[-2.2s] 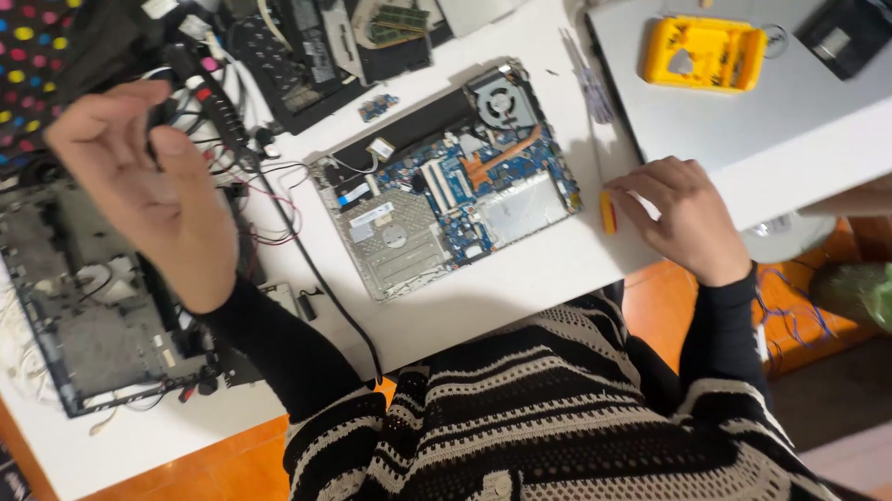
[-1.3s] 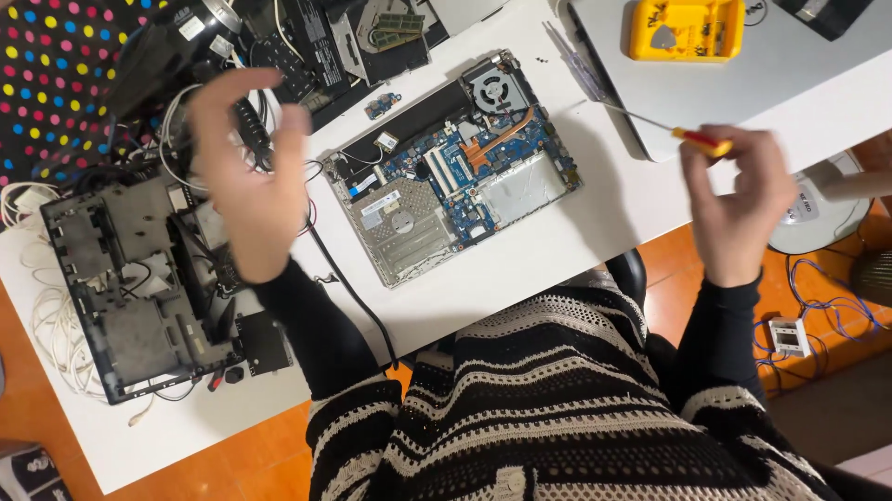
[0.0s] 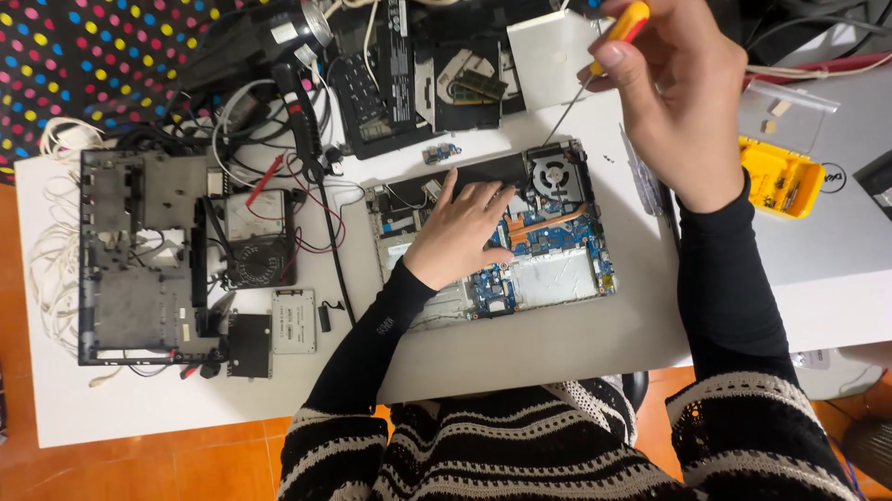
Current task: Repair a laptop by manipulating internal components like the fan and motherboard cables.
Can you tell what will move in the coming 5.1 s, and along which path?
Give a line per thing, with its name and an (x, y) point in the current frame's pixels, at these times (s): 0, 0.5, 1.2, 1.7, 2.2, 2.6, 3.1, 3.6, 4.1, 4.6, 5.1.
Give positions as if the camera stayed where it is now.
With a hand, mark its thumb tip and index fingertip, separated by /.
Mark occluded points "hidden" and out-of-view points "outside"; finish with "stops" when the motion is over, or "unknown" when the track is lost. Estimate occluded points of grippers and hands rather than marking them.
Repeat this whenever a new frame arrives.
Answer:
yellow and red handled screwdriver: (596, 67) (560, 85) (549, 91) (549, 95) (547, 97) (551, 109) (543, 110) (547, 108) (553, 115) (553, 118) (564, 143)
left hand: (513, 262)/(506, 187) (511, 263)/(509, 182) (511, 260)/(512, 185) (510, 262)/(511, 187) (484, 241)/(463, 147) (464, 240)/(453, 183) (490, 246)/(481, 177) (500, 259)/(500, 185) (500, 261)/(499, 186) (421, 183)/(400, 124) (390, 171)/(369, 121)
right hand: (604, 44)/(617, 21) (569, 70)/(575, 63) (555, 76)/(561, 70) (556, 81)/(562, 74) (551, 86)/(555, 80) (559, 93)/(557, 93) (552, 99)/(551, 98) (553, 97)/(557, 94) (557, 102)/(553, 102) (560, 109)/(555, 115) (569, 146)/(561, 134)

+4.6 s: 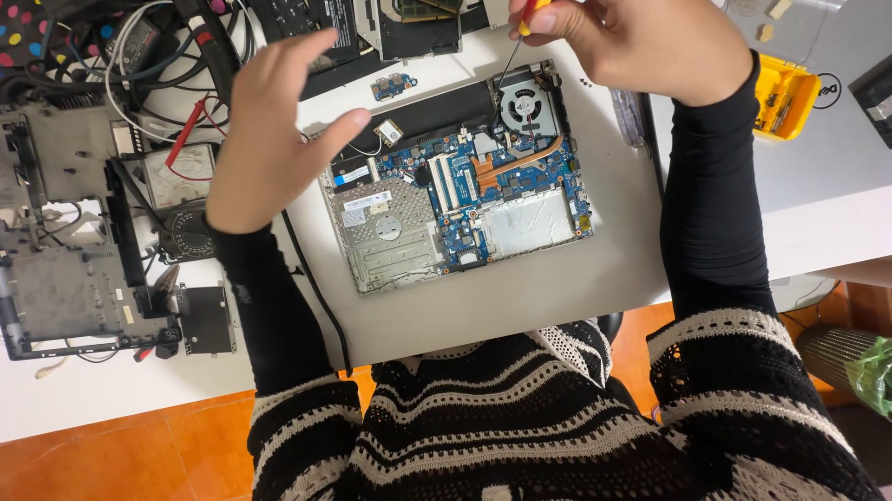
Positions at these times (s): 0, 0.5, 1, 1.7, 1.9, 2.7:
yellow and red handled screwdriver: (524, 31) (538, 64) (529, 72) (533, 67) (533, 66) (544, 79)
left hand: (368, 124)/(333, 46) (326, 111)/(287, 43) (316, 108)/(283, 43) (316, 115)/(279, 45) (310, 117)/(282, 46) (314, 131)/(290, 67)
right hand: (533, 17)/(527, 27) (544, 68)/(534, 52) (538, 81)/(535, 54) (535, 81)/(535, 54) (538, 83)/(542, 50) (556, 88)/(549, 69)

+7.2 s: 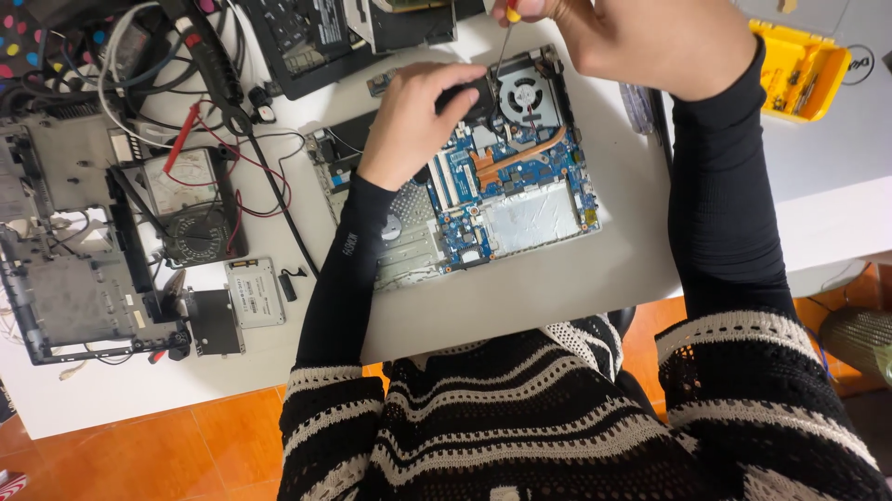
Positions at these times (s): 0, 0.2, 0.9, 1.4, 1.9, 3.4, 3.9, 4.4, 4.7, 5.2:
yellow and red handled screwdriver: (511, 18) (518, 3) (521, 9) (528, 16) (504, 18) (501, 14) (498, 11) (498, 17) (489, 17) (500, 1)
left hand: (476, 90)/(479, 70) (494, 117)/(489, 77) (501, 164)/(478, 94) (496, 167)/(475, 98) (497, 166)/(494, 96) (490, 163)/(487, 90) (490, 162)/(488, 88) (489, 162)/(487, 88) (489, 162)/(487, 88) (490, 163)/(473, 88)
right hand: (546, 2)/(527, 8) outside outside outside (503, 20)/outside outside (493, 25)/outside (495, 19)/outside (488, 22)/outside (487, 15)/outside

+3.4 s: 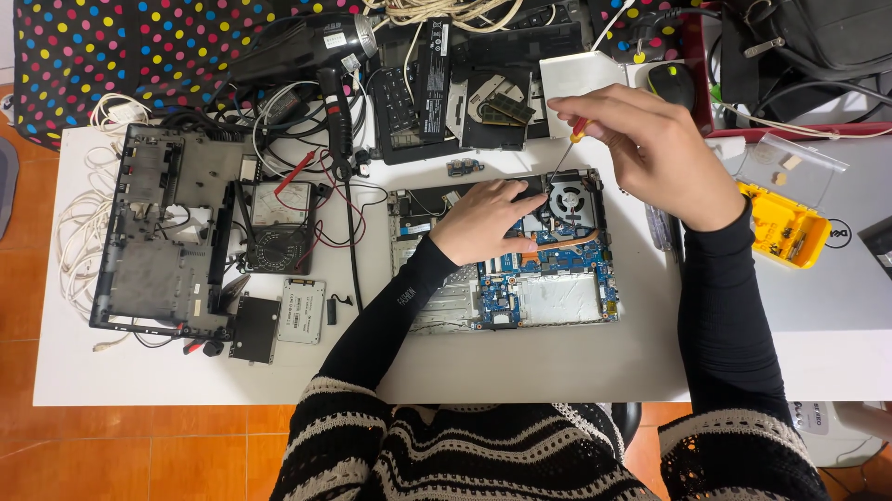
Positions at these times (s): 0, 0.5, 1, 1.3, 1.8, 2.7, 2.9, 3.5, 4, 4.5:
right hand: (586, 130)/(559, 105) (567, 144)/(559, 107) (569, 140)/(557, 103) (565, 140)/(558, 102) (565, 136)/(567, 100) (579, 134)/(571, 92) (565, 145)/(562, 105) (579, 141)/(566, 109) (568, 143)/(566, 115) (567, 141)/(564, 111)

